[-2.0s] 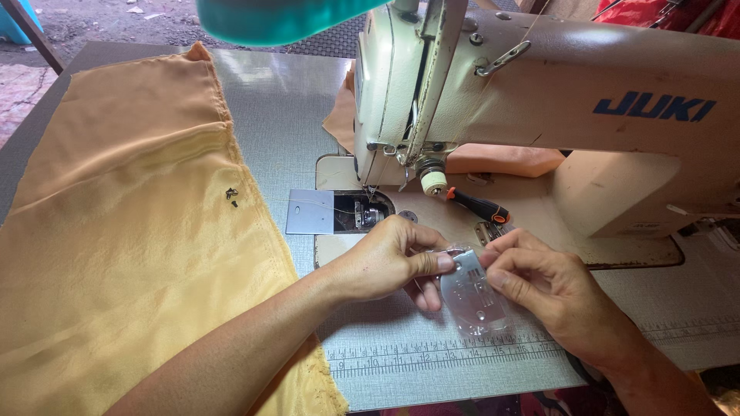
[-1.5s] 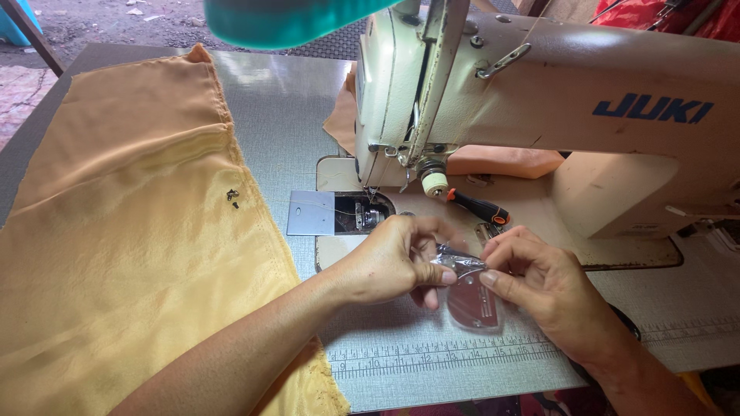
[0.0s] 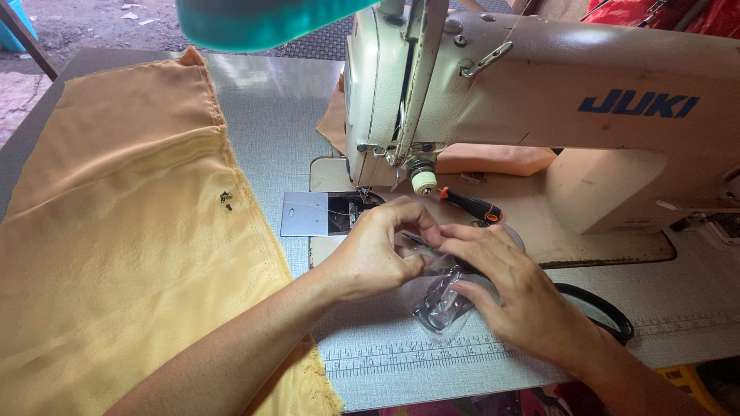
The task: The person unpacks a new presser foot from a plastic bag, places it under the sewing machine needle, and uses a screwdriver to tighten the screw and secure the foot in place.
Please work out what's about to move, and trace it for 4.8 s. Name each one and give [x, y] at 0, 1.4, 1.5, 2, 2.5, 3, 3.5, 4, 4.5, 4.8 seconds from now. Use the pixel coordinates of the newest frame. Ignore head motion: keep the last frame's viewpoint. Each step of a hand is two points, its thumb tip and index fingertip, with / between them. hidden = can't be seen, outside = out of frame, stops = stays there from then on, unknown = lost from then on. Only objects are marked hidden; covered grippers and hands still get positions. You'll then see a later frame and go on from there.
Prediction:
clear plastic bag: [444, 291] [472, 271] [470, 272] [469, 268] [475, 276] [475, 262] [438, 256] [450, 252] [438, 272] [424, 272]
dark shiny needle plate: [443, 303] [457, 288] [460, 288] [458, 287] [458, 288] [457, 265] [435, 263] [450, 271] stops
metal presser foot: hidden hidden hidden hidden hidden hidden [444, 288] [459, 290] [466, 313] [466, 313]
left hand: [416, 259]/[430, 246] [440, 265]/[442, 185] [440, 266]/[441, 188] [441, 269]/[439, 191] [441, 260]/[442, 201] [429, 232]/[430, 228] [426, 220]/[424, 216] [441, 212]/[435, 196] [425, 262]/[410, 253] [421, 297]/[418, 258]
right hand: [456, 287]/[443, 247] [531, 238]/[523, 261] [528, 254]/[506, 255] [534, 259]/[500, 244] [503, 275]/[488, 274] [514, 260]/[508, 255] [477, 294]/[467, 265] [470, 309]/[473, 280] [468, 328]/[465, 304] [474, 269]/[474, 240]

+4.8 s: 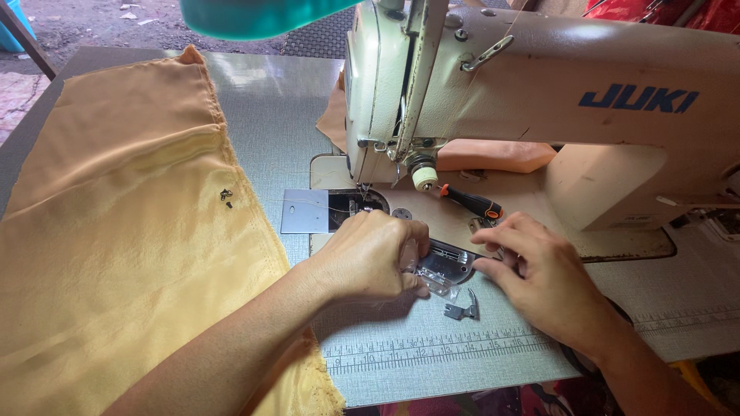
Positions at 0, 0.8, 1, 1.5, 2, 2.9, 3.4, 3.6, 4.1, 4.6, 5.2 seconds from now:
clear plastic bag: [422, 272] [415, 272] [424, 253] [428, 245] [444, 237] [441, 236] [453, 240] [451, 238] [445, 233] stops
silver needle plate: [507, 237] [510, 234] [512, 236] [527, 250] [519, 244] [493, 247] [484, 238] [442, 245] [429, 248] [427, 247] [434, 244]
tarnished metal feed dog: [478, 226] [478, 226] [478, 226] [478, 226] [478, 226] hidden hidden hidden [493, 226] [513, 226] [461, 226]
left hand: [419, 297]/[416, 257] [408, 233]/[423, 222] [407, 214]/[419, 205] [408, 218]/[430, 202] [416, 229]/[440, 207] [427, 249]/[449, 200] [444, 269]/[449, 196] [441, 260]/[438, 198] [436, 249]/[434, 187] [430, 240]/[424, 184] [429, 234]/[426, 182]
right hand: [472, 268]/[471, 239] [479, 239]/[508, 210] [489, 238]/[510, 200] [526, 254]/[536, 217] [521, 240]/[528, 218] [486, 257]/[485, 244] [499, 237]/[504, 219] [496, 225]/[480, 210] [482, 242]/[487, 224] [501, 237]/[504, 231] [472, 224]/[456, 220]

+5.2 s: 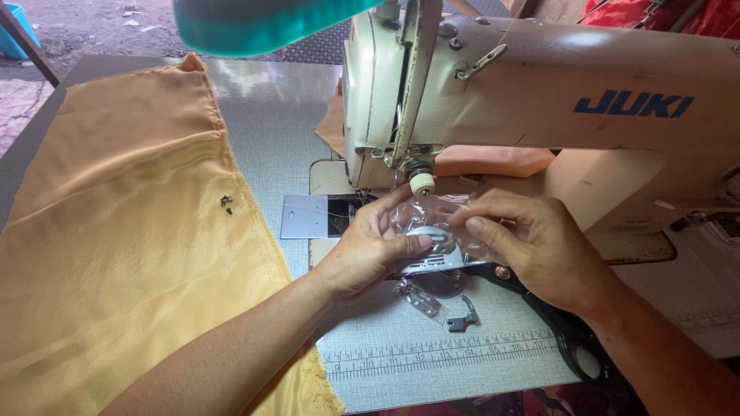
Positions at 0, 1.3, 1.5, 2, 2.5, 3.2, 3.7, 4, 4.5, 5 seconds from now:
clear plastic bag: [441, 235] [440, 220] [438, 221] [439, 223] [429, 233] [472, 280] [500, 287] hidden hidden hidden
metal presser foot: [462, 317] [500, 294] [599, 253] outside hidden hidden hidden hidden hidden hidden
silver needle plate: [432, 248] [438, 242] [436, 242] [437, 244] [436, 255] [488, 290] [512, 293] hidden hidden hidden
tarnished metal feed dog: [459, 231] hidden hidden hidden hidden [489, 297] hidden hidden hidden hidden
left hand: [427, 239]/[424, 186] [428, 237]/[433, 228] [427, 239]/[432, 227] [428, 239]/[432, 230] [430, 242]/[428, 219] [445, 256]/[469, 237] [438, 263]/[466, 230] [432, 244]/[439, 189] [417, 229]/[427, 222] [409, 309]/[411, 286]
right hand: [470, 229]/[454, 225] [516, 308]/[510, 295] [604, 265]/[596, 256] outside outside [508, 257]/[489, 254] [530, 290]/[528, 285] outside [723, 392]/outside [734, 326]/outside

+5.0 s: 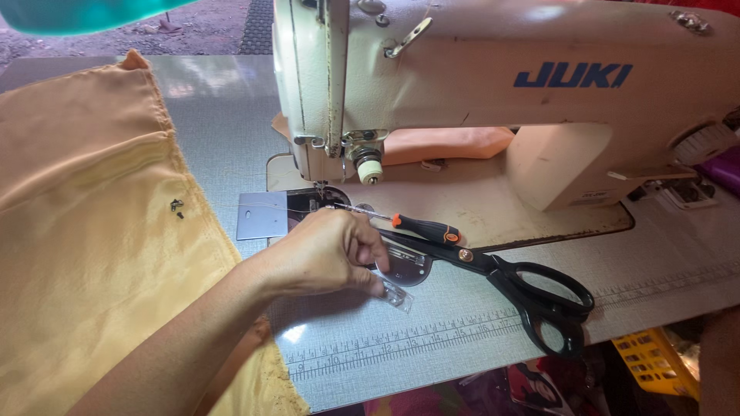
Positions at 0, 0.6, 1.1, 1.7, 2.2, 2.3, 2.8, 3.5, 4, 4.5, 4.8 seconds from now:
small clear plastic packet: [392, 294] [392, 247] [387, 257] [392, 218] [385, 211] [386, 211] [399, 227] [406, 230] [407, 224] [415, 242] [421, 244]
black tailor scissors: [501, 272] [499, 275] [502, 271] [523, 274] [546, 280] [548, 284] [517, 300] [555, 250] [523, 222] stops
shiny silver feed dog: [393, 295] [394, 246] [389, 257] [393, 217] [385, 210] [387, 209] [401, 227] [408, 229] [410, 223] [420, 241] [425, 245]
left hand: [373, 297]/[375, 275] [388, 267]/[395, 246] [364, 271]/[386, 259] [395, 229]/[395, 224] [382, 210]/[399, 210] [381, 212]/[400, 207] [400, 228]/[410, 234] [397, 236]/[414, 226] [387, 233]/[395, 229] [395, 234]/[400, 233] [406, 235]/[415, 241]
right hand: [693, 284]/[702, 283] [529, 308]/[526, 271] [520, 307]/[513, 268] [551, 301]/[543, 265] [602, 331]/[577, 286] [601, 283]/[572, 282] [552, 365]/[530, 291] [565, 324]/[558, 254] [548, 279]/[520, 230] [426, 251]/[414, 224] [441, 248]/[426, 234]

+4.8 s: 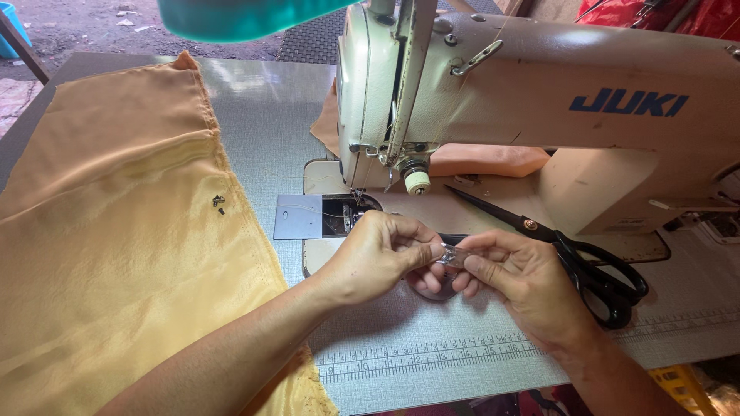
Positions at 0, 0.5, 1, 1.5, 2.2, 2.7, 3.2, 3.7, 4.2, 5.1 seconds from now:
small clear plastic packet: [454, 257] [455, 259] [441, 266] [449, 264] [450, 270] [449, 271] [425, 262] [442, 259] [458, 254] [436, 248]
shiny silver feed dog: [457, 258] [458, 260] [444, 268] [451, 265] [454, 272] [455, 273] [475, 289] stops
left hand: [438, 246]/[445, 253] [437, 253]/[448, 244] [439, 246]/[427, 251] [437, 256]/[446, 247] [434, 255]/[435, 258] [422, 261]/[423, 265] [404, 250]/[414, 250] [429, 248]/[438, 245] [435, 255]/[436, 254] [436, 257]/[440, 241]
right hand: [470, 262]/[456, 248] [474, 264]/[459, 251] [453, 283]/[437, 258] [462, 273]/[443, 266] [457, 287]/[445, 259] [472, 282]/[466, 269] [490, 282]/[484, 270] [469, 281]/[463, 242] [477, 257]/[459, 238] [462, 253]/[448, 237]

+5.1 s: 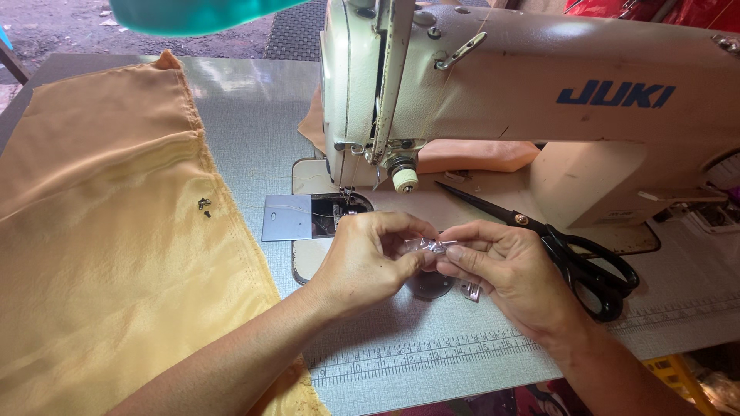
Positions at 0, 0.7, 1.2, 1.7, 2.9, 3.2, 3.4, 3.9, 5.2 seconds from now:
small clear plastic packet: [428, 246] [425, 241] [430, 245] [427, 256] [438, 255] [433, 249] [427, 251] [427, 250] [414, 251]
left hand: [428, 256]/[432, 239] [425, 254]/[425, 235] [420, 246]/[422, 240] [431, 237]/[412, 241] [436, 254]/[445, 245] [432, 250]/[434, 247] [423, 244]/[431, 238] [422, 242]/[430, 244] [405, 258]/[431, 238]
right hand: [455, 251]/[441, 235] [455, 245]/[439, 229] [449, 252]/[434, 228] [442, 263]/[425, 239] [447, 258]/[430, 246] [441, 271]/[412, 251] [443, 270]/[414, 250] [446, 267]/[423, 247] [452, 257]/[434, 242]

